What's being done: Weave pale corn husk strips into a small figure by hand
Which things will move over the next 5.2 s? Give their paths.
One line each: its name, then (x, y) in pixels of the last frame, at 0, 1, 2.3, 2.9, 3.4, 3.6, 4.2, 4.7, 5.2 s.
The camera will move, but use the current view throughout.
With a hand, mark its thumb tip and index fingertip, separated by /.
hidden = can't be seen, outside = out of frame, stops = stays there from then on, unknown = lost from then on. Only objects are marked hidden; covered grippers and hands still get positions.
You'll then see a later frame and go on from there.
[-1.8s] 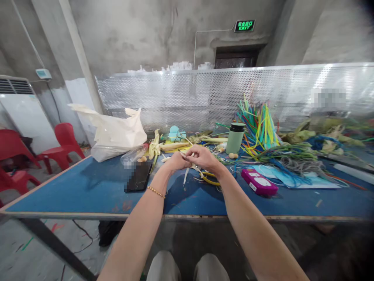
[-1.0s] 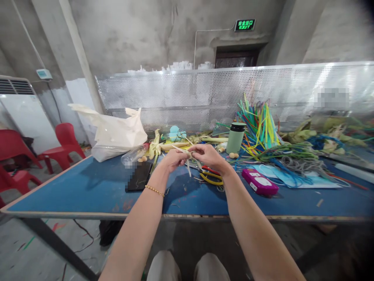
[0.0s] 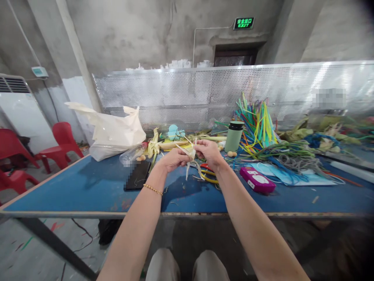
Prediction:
pale woven corn husk figure: (191, 153) (190, 152) (185, 151) (185, 150) (185, 149) (184, 150) (187, 148) stops
left hand: (192, 162)/(189, 160) (192, 158)/(188, 158) (189, 147)/(183, 151) (189, 145)/(183, 149) (187, 145)/(181, 150) (187, 145)/(180, 149) (189, 146)/(181, 150) (192, 150)/(185, 153) (194, 149)/(182, 154)
right hand: (192, 147)/(194, 145) (186, 149)/(193, 155) (181, 155)/(185, 156) (182, 151)/(187, 154) (180, 152)/(184, 155) (183, 147)/(187, 149) (190, 147)/(192, 148) (188, 145)/(192, 149) (187, 145)/(192, 148)

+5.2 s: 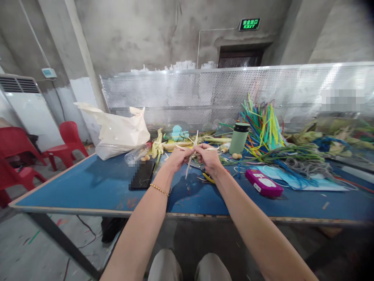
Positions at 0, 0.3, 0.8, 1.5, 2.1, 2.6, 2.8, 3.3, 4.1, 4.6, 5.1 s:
left hand: (200, 150)/(187, 155) (200, 152)/(188, 156) (199, 162)/(188, 160) (203, 165)/(191, 165) (194, 153)/(190, 155) (198, 153)/(188, 156) (198, 156)/(189, 158) (196, 150)/(193, 153) (192, 145)/(190, 147) (192, 145)/(192, 147) (189, 142)/(191, 146)
right hand: (192, 146)/(197, 150) (193, 146)/(198, 150) (193, 149)/(193, 150) (191, 153)/(191, 155) (196, 146)/(201, 156) (190, 149)/(197, 157) (191, 149)/(198, 157) (199, 142)/(201, 151) (187, 150)/(190, 153) (187, 152)/(190, 154) (187, 147)/(190, 152)

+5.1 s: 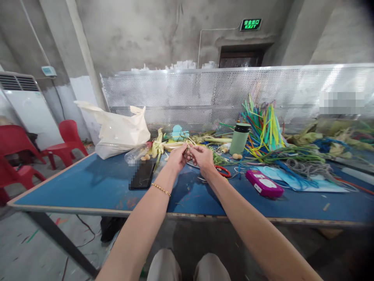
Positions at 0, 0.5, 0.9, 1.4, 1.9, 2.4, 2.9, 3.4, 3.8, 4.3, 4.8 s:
pale woven corn husk figure: (189, 149) (189, 149) (191, 150) (190, 151) (190, 151) (188, 152) (193, 151) (193, 156) (196, 157) (196, 156) (193, 153)
left hand: (189, 142)/(191, 145) (190, 140)/(192, 147) (195, 143)/(188, 150) (192, 145)/(183, 151) (193, 146)/(183, 152) (191, 145)/(182, 151) (194, 149)/(186, 152) (201, 159)/(190, 160) (201, 159)/(196, 160) (201, 163)/(194, 163) (196, 152)/(188, 155)
right hand: (187, 147)/(190, 152) (188, 149)/(190, 152) (191, 146)/(190, 150) (192, 148)/(189, 148) (191, 149)/(192, 153) (189, 152)/(190, 156) (198, 146)/(195, 147) (191, 153)/(191, 155) (191, 151)/(192, 154) (190, 151)/(192, 156) (190, 147)/(195, 154)

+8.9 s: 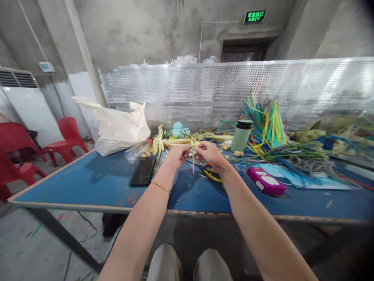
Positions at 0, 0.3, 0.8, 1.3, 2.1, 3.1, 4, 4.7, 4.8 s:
left hand: (195, 147)/(189, 146) (194, 146)/(189, 145) (196, 143)/(191, 145) (197, 145)/(188, 148) (193, 144)/(188, 145) (204, 154)/(198, 158) (202, 159)/(197, 160) (204, 155)/(198, 157) (204, 155)/(198, 156)

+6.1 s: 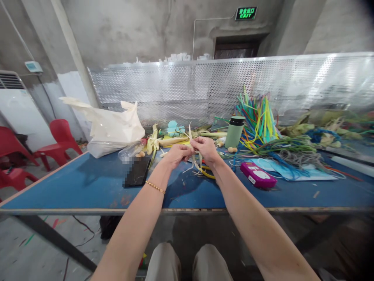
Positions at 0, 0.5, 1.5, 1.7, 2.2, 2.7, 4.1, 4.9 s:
left hand: (197, 153)/(191, 155) (195, 153)/(190, 154) (192, 149)/(188, 150) (192, 150)/(188, 151) (189, 145)/(186, 147) (190, 146)/(186, 147) (190, 147)/(186, 149) (192, 150)/(188, 153)
right hand: (187, 141)/(192, 145) (187, 141)/(192, 147) (190, 146)/(190, 150) (190, 146)/(190, 150) (194, 139)/(193, 143) (188, 148)/(189, 151) (191, 144)/(188, 144) (191, 148)/(191, 151)

